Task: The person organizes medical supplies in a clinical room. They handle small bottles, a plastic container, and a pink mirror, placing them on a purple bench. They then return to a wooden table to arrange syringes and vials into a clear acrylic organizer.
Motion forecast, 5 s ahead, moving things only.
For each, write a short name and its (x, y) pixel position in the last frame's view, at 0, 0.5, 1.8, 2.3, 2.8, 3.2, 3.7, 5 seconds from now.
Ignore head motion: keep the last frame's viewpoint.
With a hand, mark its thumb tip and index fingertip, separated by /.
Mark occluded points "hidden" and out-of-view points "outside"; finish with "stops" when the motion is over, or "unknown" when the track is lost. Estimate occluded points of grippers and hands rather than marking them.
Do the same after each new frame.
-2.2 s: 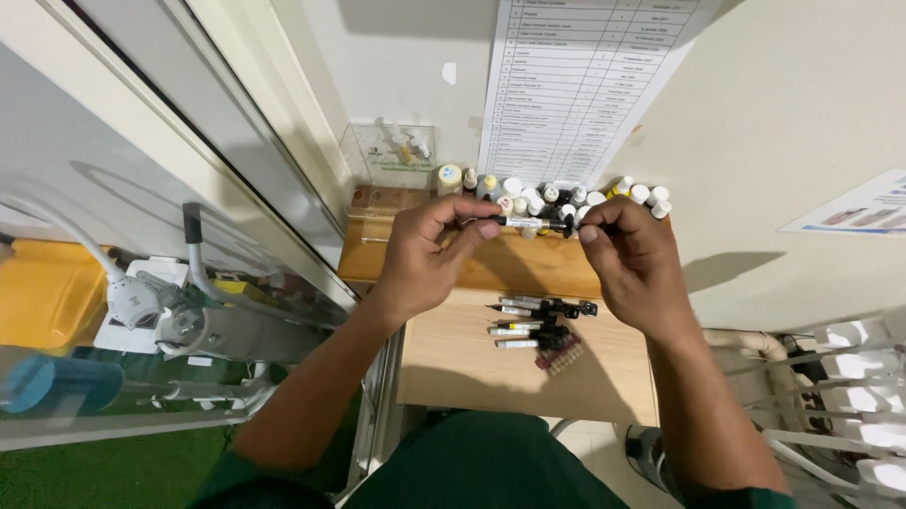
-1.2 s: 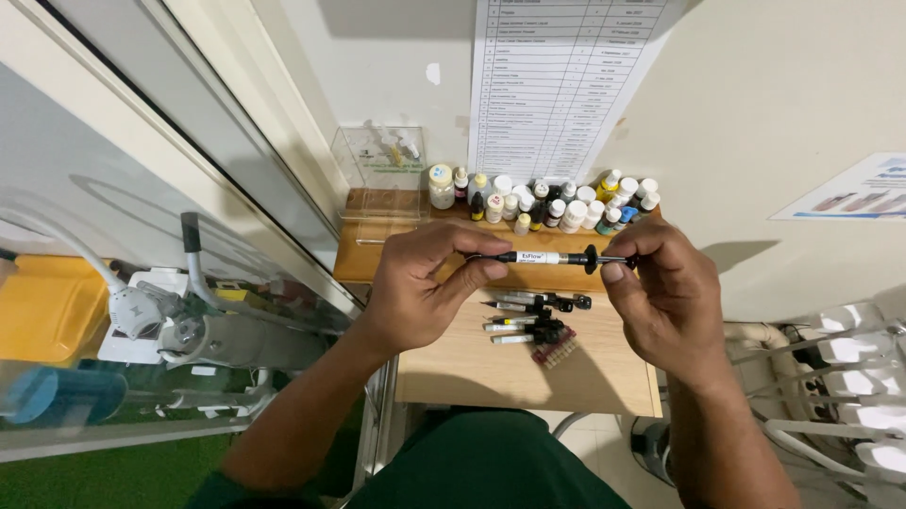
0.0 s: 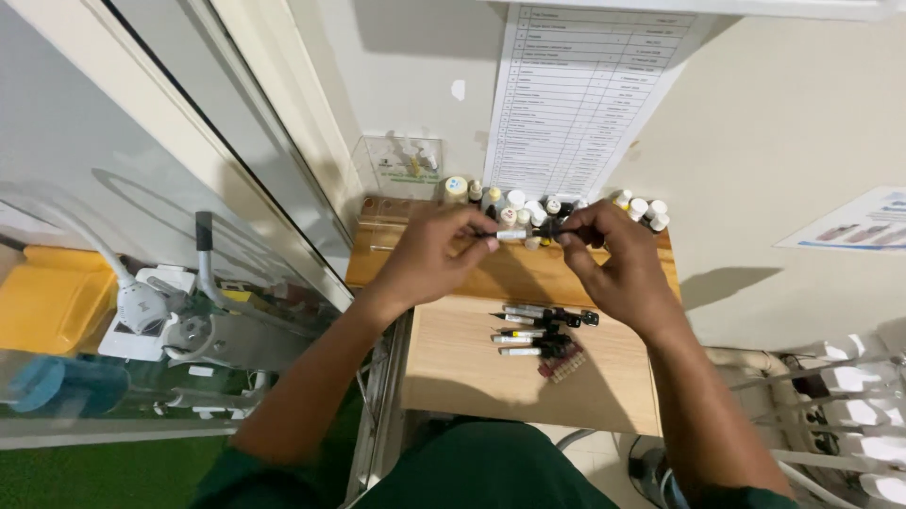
black syringe with white label: (518, 233) (453, 197) (377, 129) (383, 140) (391, 147) stops
syringe with yellow band: (527, 332) (527, 332) (527, 332) (527, 332) (527, 332) (527, 332) (527, 332) (530, 210)
left hand: (497, 248)/(495, 238) (458, 208)/(460, 200) (387, 140)/(383, 135) (388, 150)/(382, 146) (388, 158)/(384, 145) (390, 157)/(385, 150) (376, 176)/(364, 154) (500, 217)/(502, 200)
right hand: (568, 236)/(571, 227) (520, 244)/(515, 214) (566, 275)/(566, 245) (569, 279)/(570, 250) (570, 282)/(572, 255) (568, 283)/(570, 255) (546, 318)/(543, 309) (571, 224)/(571, 208)

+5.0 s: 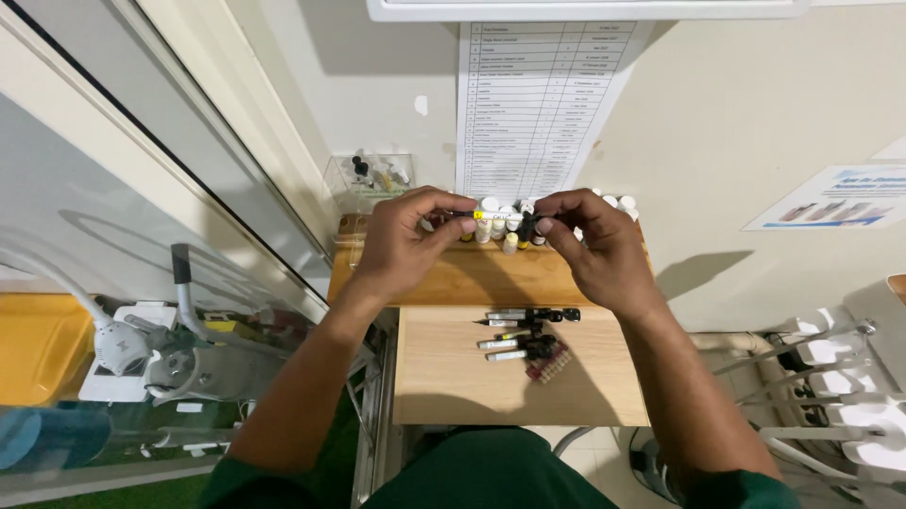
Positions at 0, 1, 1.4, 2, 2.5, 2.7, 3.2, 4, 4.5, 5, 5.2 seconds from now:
syringe with yellow band: (501, 215) (509, 218) (509, 222) (512, 221) (511, 220) (510, 215) (512, 213) (516, 213) (517, 215) (535, 208) (529, 213)
left hand: (473, 224)/(474, 208) (475, 227)/(478, 212) (476, 230)/(477, 215) (477, 229)/(477, 215) (475, 228)/(478, 213) (474, 222)/(478, 209) (476, 225)/(481, 207) (475, 221)/(483, 207) (461, 214)/(456, 206) (429, 316)/(432, 292) (462, 257)/(459, 233)
right hand: (543, 225)/(541, 210) (553, 226)/(553, 213) (549, 234)/(552, 218) (556, 228)/(557, 222) (556, 226)/(554, 222) (555, 219)/(552, 218) (556, 216)/(552, 220) (564, 214)/(553, 228) (562, 220)/(560, 232) (583, 214)/(578, 228) (577, 217)/(574, 232)

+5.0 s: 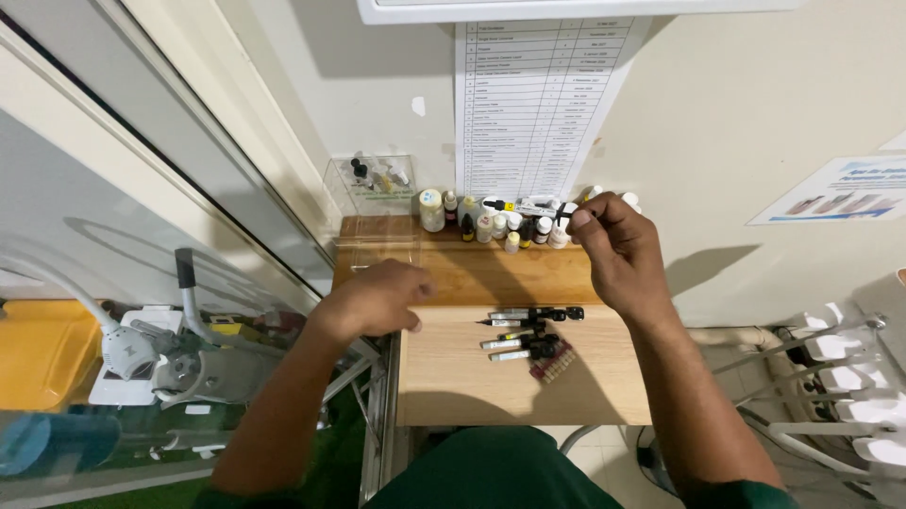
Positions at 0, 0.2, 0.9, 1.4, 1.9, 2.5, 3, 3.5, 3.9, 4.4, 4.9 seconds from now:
syringe with yellow band: (531, 209) (526, 214) (517, 221) (514, 229) (513, 229) (515, 228) (512, 228) (501, 258) (486, 268) (313, 161) (318, 155)
left hand: (428, 319)/(431, 295) (460, 260)/(457, 235) (485, 234)/(489, 218) (457, 210)/(458, 205) (486, 242)/(490, 224) (487, 242)/(492, 221) (485, 241)/(489, 222) (497, 273)/(497, 256) (486, 278)/(495, 243) (319, 162)/(298, 135) (323, 156)/(303, 129)
right hand: (581, 214)/(576, 228) (575, 217)/(571, 232) (565, 223)/(564, 229) (561, 227)/(558, 230) (560, 228)/(558, 233) (562, 226)/(557, 238) (559, 226)/(554, 237) (537, 241)/(541, 244) (499, 276)/(510, 263) (535, 280)/(540, 267) (552, 283)/(557, 273)

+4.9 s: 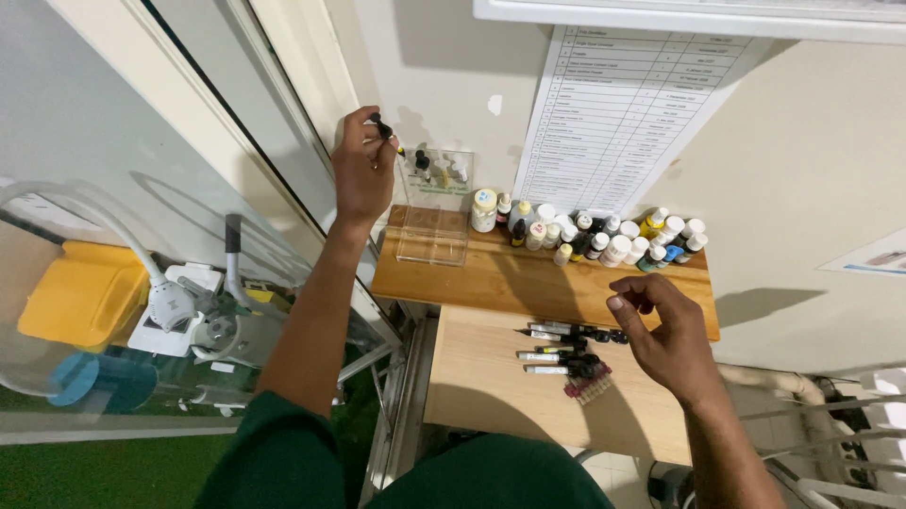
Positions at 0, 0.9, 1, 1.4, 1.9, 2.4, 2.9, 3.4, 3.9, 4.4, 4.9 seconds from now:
syringe with yellow band: (389, 137) (396, 146) (397, 147) (406, 161) stops
left hand: (392, 139)/(377, 110) (397, 149)/(386, 121) (396, 152)/(387, 124) (405, 167)/(398, 140) (398, 169)/(397, 142) (458, 271)/(458, 268) (530, 367)/(530, 351) (522, 361)/(526, 351) (516, 361)/(521, 351) stops
right hand: (612, 300)/(618, 290) (617, 306)/(622, 295) (617, 305)/(624, 295) (615, 306)/(620, 297) (620, 311)/(625, 303) (630, 326)/(632, 323) (578, 367)/(580, 357) (576, 374)/(575, 362) (574, 382)/(573, 366) (578, 392)/(568, 364) (578, 384)/(575, 366)

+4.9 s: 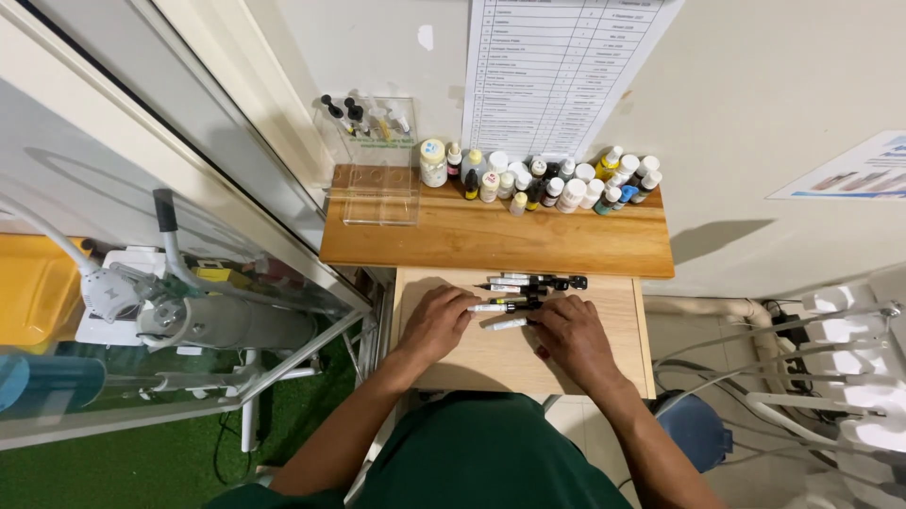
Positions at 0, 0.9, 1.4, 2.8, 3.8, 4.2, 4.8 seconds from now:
white syringe with large black knob: (517, 322) (528, 282) (523, 250) (512, 188) (508, 189) stops
left hand: (471, 314)/(477, 301) (470, 287)/(477, 280) (477, 305)/(480, 297) (467, 196)/(475, 175) (461, 200)/(464, 179) (466, 203)/(465, 178) (464, 199)/(463, 188)
right hand: (536, 333)/(532, 316) (544, 304)/(548, 287) (553, 266)/(547, 251) (552, 202)/(551, 176) (553, 202)/(559, 174) (555, 198)/(556, 174) (552, 202)/(552, 180)

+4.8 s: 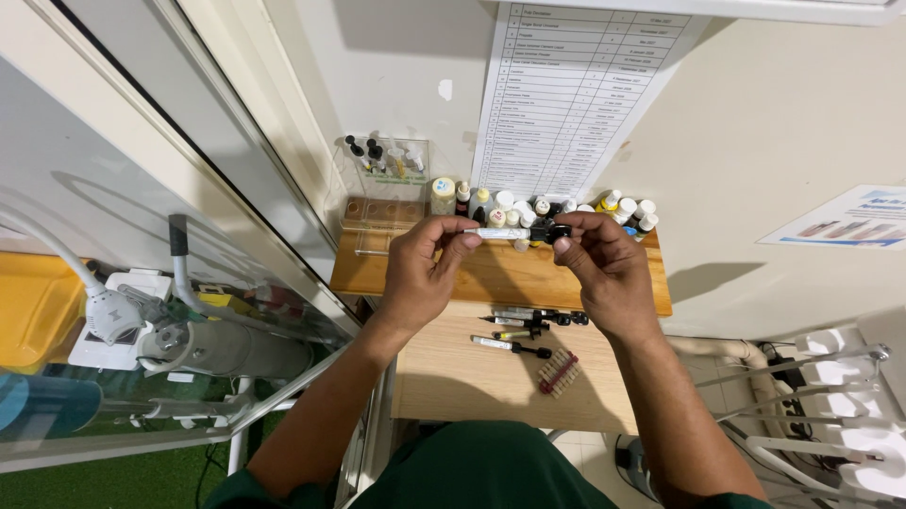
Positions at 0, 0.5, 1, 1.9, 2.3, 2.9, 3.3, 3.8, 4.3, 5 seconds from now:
left hand: (476, 238)/(475, 228) (470, 229)/(464, 242) (466, 224)/(456, 261) (467, 223)/(452, 268) (466, 223)/(454, 265) (465, 224)/(453, 269) (465, 220)/(452, 273) (464, 224)/(473, 251) (476, 232)/(476, 233) (481, 238)/(482, 234)

